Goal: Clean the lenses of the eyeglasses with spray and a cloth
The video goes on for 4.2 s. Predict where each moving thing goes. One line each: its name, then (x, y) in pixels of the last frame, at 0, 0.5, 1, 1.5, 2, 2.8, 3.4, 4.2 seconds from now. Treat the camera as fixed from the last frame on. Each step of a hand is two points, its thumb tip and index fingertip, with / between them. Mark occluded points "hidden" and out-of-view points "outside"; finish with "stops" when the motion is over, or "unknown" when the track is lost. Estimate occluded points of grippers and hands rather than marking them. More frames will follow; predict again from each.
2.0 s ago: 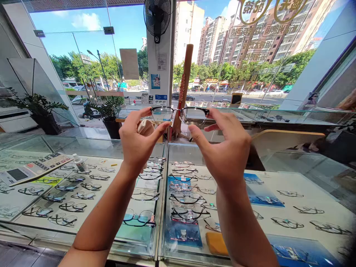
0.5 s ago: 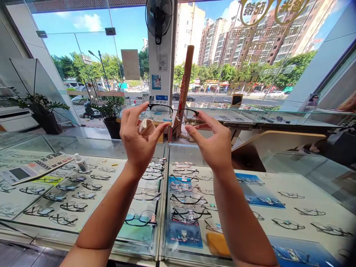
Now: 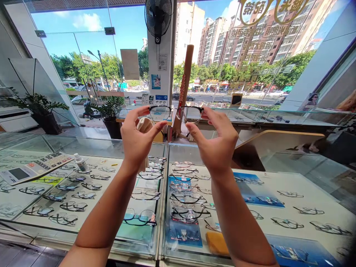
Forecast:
beige cleaning cloth: (145, 130) (146, 134) (145, 128) (145, 129) (146, 129) (151, 138) (148, 129) (149, 130)
left hand: (168, 122)/(152, 109) (167, 122)/(151, 104) (167, 123)/(143, 103) (166, 123)/(144, 103) (165, 122)/(145, 101) (169, 122)/(154, 108) (168, 122)/(147, 105) (169, 126)/(147, 104)
right hand: (188, 123)/(198, 106) (188, 124)/(199, 102) (187, 124)/(197, 102) (187, 124)/(200, 100) (187, 126)/(203, 100) (192, 124)/(204, 103) (190, 125)/(198, 104) (209, 120)/(206, 106)

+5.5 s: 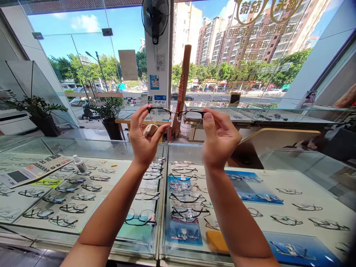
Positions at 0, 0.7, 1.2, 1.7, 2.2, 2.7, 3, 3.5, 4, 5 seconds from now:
black-framed eyeglasses: (176, 114) (176, 113) (176, 115) (174, 121) (178, 134) (175, 122) (168, 124) (150, 162) (152, 172) (154, 167)
beige cleaning cloth: (150, 132) (151, 133) (152, 142) (148, 144) (148, 150) (154, 158) (149, 157) (121, 175) (125, 184) (148, 168)
left hand: (169, 126)/(151, 107) (169, 128)/(149, 104) (170, 128)/(150, 104) (171, 128)/(155, 105) (174, 137)/(166, 108) (179, 129)/(174, 132) (175, 129)/(167, 131) (148, 162)/(146, 163) (144, 183)/(144, 183) (147, 175)/(148, 175)
right hand: (206, 115)/(203, 110) (208, 114)/(204, 109) (204, 114)/(203, 110) (196, 120)/(192, 118) (177, 134)/(177, 136) (178, 128)/(172, 127) (173, 133)/(167, 130) (195, 127)/(193, 119) (186, 132)/(182, 132) (185, 132)/(181, 130)

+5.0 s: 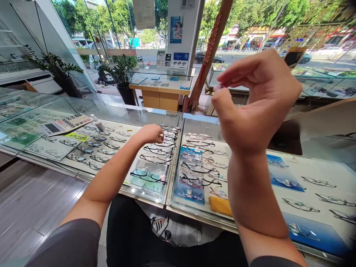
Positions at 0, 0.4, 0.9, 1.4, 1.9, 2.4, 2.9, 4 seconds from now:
black-framed eyeglasses: (167, 136) (166, 133) (196, 84) (205, 88) (203, 86) (207, 88) (211, 91) (201, 75)
beige cleaning cloth: (161, 136) (138, 144) (185, 120) (177, 116) (167, 119) (170, 122) (173, 121) (167, 111)
left hand: (160, 142)/(160, 142) (159, 138)/(159, 139) (198, 83)/(184, 92) (208, 91)/(193, 98) (202, 89)/(194, 97) (208, 92)/(198, 100) (211, 95)/(199, 103) (200, 78)/(191, 89)
right hand: (220, 92)/(217, 86) (229, 89)/(231, 85) (219, 96)/(219, 96) (210, 91)/(209, 98) (257, 70)/(256, 66) (216, 86)/(261, 46) (224, 86)/(244, 56) (224, 107)/(220, 86)

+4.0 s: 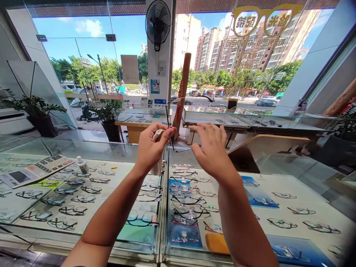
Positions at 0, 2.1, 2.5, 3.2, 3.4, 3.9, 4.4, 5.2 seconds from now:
black-framed eyeglasses: (175, 126) (201, 156) (194, 158) (178, 176) (186, 169) (187, 166) stops
beige cleaning cloth: (156, 154) (110, 191) stops
small white spray bottle: (82, 165) (99, 156) (159, 167) (161, 178) (167, 181) (137, 158) (99, 158) (96, 156)
left hand: (175, 129)/(170, 134) (111, 144)/(111, 149) (148, 143)/(156, 166) (165, 165)/(159, 179) (175, 173)/(162, 183) (136, 145)/(137, 159) (107, 154)/(101, 153) (105, 151)/(99, 145)
right hand: (195, 143)/(189, 129) (195, 159)/(190, 161) (190, 163)/(184, 166) (175, 180)/(171, 190) (184, 170)/(178, 177) (186, 166)/(180, 171) stops

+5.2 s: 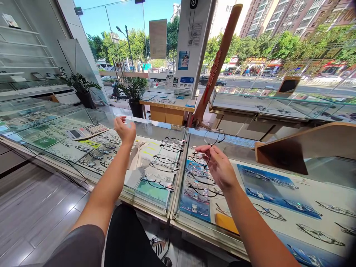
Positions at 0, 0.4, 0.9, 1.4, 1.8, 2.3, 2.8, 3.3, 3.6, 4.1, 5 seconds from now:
black-framed eyeglasses: (210, 148) (210, 147) (210, 146) (249, 100) (241, 102) (227, 104) (229, 105) (231, 103) (234, 103) (233, 103) (238, 101)
beige cleaning cloth: (135, 156) (135, 157) (141, 141) (227, 131) (223, 133) (216, 132) (218, 134) (222, 134) (220, 138) (222, 134) (224, 133)
left hand: (131, 124)/(127, 118) (144, 142)/(141, 141) (139, 125)/(140, 128) (202, 100)/(195, 105) (211, 113)/(205, 116) (209, 112)/(197, 116) (211, 115)/(201, 119) (220, 107)/(206, 113) (226, 118)/(214, 125) (222, 122)/(217, 123) (238, 120)/(227, 117)
right hand: (209, 146)/(202, 151) (208, 146)/(202, 152) (209, 146)/(202, 151) (253, 91)/(234, 104) (234, 98)/(221, 110) (225, 103)/(216, 115) (223, 107)/(212, 114) (229, 104)/(216, 110) (232, 102)/(217, 104) (231, 101)/(213, 103) (238, 100)/(217, 104)

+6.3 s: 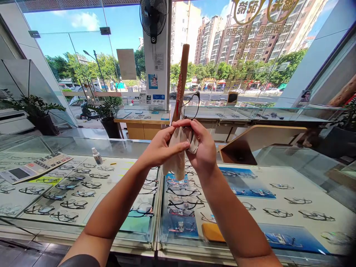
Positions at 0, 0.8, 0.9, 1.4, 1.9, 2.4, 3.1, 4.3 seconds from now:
beige cleaning cloth: (177, 152) (174, 154) (174, 154) (174, 153) (176, 150) (174, 154) (173, 155) (170, 153)
left hand: (191, 145)/(190, 134) (190, 132)/(185, 139) (189, 131)/(183, 142) (184, 133)/(185, 140) (192, 139)/(186, 137) (183, 133)/(184, 139) (183, 138)/(189, 132) (181, 129)/(186, 126)
right hand: (190, 121)/(179, 125) (184, 125)/(171, 127) (185, 125)/(171, 126) (186, 124)/(172, 127) (186, 123)/(174, 127) (190, 121)/(176, 127) (189, 120)/(179, 125) (183, 124)/(176, 125)

